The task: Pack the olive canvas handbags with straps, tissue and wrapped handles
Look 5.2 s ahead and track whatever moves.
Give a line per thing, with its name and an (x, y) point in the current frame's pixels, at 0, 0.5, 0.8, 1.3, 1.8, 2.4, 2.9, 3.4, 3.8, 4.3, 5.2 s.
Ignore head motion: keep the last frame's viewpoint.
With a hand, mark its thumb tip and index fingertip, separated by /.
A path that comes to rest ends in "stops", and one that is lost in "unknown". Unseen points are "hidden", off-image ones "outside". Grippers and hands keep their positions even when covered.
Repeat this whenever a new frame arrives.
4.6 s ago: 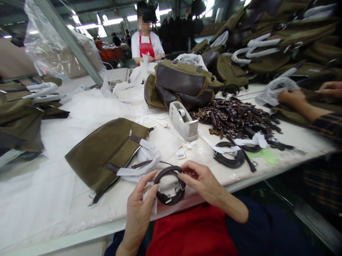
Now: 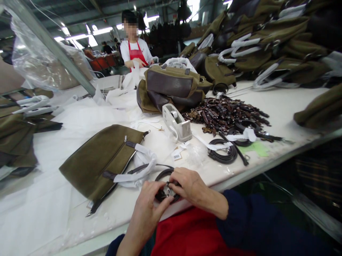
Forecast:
dark leather shoulder strap: (167, 186) (168, 185) (168, 186) (169, 185) (168, 187) (167, 185) (168, 188) (168, 187) (169, 186) (166, 188) (169, 176)
left hand: (169, 196)/(168, 187) (166, 192)/(170, 186) (170, 199)/(168, 191) (167, 192)/(167, 199) (167, 188)/(169, 191) (164, 188)/(174, 177) (166, 188)/(173, 177) (166, 190)/(174, 187) (169, 190)/(169, 195) (162, 189)/(168, 187) (166, 191)/(166, 179)
right hand: (171, 185)/(172, 184) (173, 188)/(174, 186) (174, 189)/(175, 187) (177, 192)/(176, 190) (178, 194)/(172, 191) (174, 199)/(169, 201) (176, 188)/(173, 189) (176, 186)/(172, 184) (179, 184)/(175, 182) (171, 188)/(167, 188) (174, 177)/(172, 178)

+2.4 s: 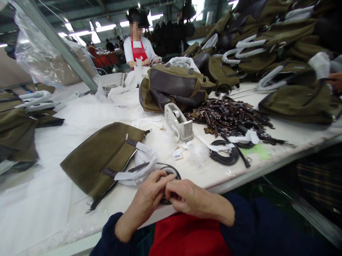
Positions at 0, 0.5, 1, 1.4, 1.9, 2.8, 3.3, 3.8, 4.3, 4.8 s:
dark leather shoulder strap: (168, 185) (169, 187) (169, 186) (170, 186) (167, 188) (170, 175) (169, 177) (165, 175) stops
left hand: (165, 187)/(175, 177) (167, 187)/(174, 177) (167, 189)/(175, 187) (169, 190)/(169, 194) (163, 188)/(169, 186) (166, 190)/(167, 179) (169, 191)/(167, 176) (167, 187)/(169, 176) (168, 188)/(169, 180) (167, 187)/(169, 179)
right hand: (174, 199)/(169, 200) (177, 188)/(174, 189) (177, 186)/(173, 184) (180, 184)/(175, 182) (172, 187)/(168, 188) (175, 177)/(173, 178) (175, 176)/(173, 176) (168, 180)/(167, 180) (167, 172)/(167, 173) (166, 174)/(165, 174)

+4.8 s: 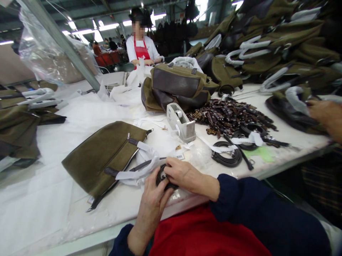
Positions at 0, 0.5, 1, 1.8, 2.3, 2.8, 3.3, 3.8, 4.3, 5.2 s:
dark leather shoulder strap: (167, 177) (168, 178) (170, 179) (170, 178) (172, 180) (174, 183) (173, 183) (173, 184) (173, 186) (183, 187)
left hand: (168, 188)/(171, 179) (169, 189)/(171, 180) (170, 189)/(169, 173) (169, 189)/(171, 181) (168, 189)/(168, 179) (164, 187)/(164, 181) (151, 163)/(152, 155) (142, 159)/(143, 154) (149, 189)/(152, 163) (153, 173)/(155, 156)
right hand: (167, 174)/(167, 174) (170, 175)/(169, 175) (174, 172)/(172, 173) (168, 176)/(164, 175) (166, 176)/(163, 177) (168, 176)/(166, 174) (170, 174)/(166, 175) (169, 175)/(168, 177) (170, 174)/(167, 176) (179, 177)/(174, 176)

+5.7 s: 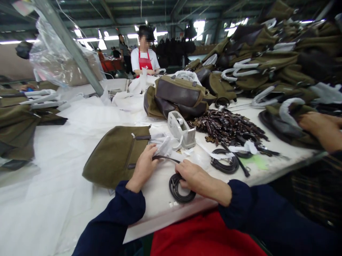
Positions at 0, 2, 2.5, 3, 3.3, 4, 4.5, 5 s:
dark leather shoulder strap: (182, 187) hidden hidden (183, 191) (181, 189) (177, 188) (171, 204) (173, 204)

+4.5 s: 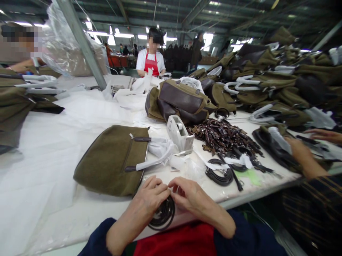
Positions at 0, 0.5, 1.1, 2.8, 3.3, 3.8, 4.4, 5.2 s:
dark leather shoulder strap: (161, 211) (162, 212) (159, 214) (144, 205) (141, 208) (141, 207) (142, 206) (143, 203)
white tissue strip: (200, 157) (200, 157) (200, 157) (200, 157) (200, 157) (200, 158) (205, 219) (161, 219)
left hand: (167, 200)/(172, 197) (157, 201)/(160, 192) (163, 212)/(162, 199) (151, 222)/(153, 208) (148, 222)/(147, 204) (149, 220)/(140, 199) (150, 216)/(146, 200) (149, 209)/(137, 193)
right hand: (173, 195)/(169, 190) (168, 200)/(168, 195) (165, 205)/(165, 202) (200, 156)/(201, 155) (198, 155)/(199, 156) (198, 156)/(199, 156) (186, 203)/(184, 193) (145, 207)/(143, 204)

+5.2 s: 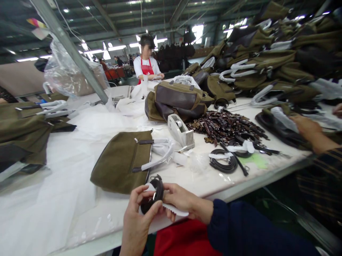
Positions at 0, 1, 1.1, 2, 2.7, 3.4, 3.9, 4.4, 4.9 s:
white tissue strip: (168, 206) (168, 208) (168, 207) (159, 197) (160, 199) (159, 198) (157, 195) (158, 199) (158, 201)
left hand: (158, 200)/(147, 189) (159, 202)/(146, 188) (161, 202)/(147, 188) (159, 203)/(160, 199) (159, 197)/(156, 202) (160, 198)/(157, 202) (158, 195)/(155, 195) (154, 196)/(149, 197) (154, 194)/(149, 195)
right hand: (154, 199)/(153, 198) (158, 205)/(154, 201) (163, 205)/(160, 204) (160, 211)/(165, 200) (162, 202)/(166, 205) (162, 201)/(165, 204) (160, 200)/(165, 200) (164, 202)/(167, 206) (165, 203)/(167, 207)

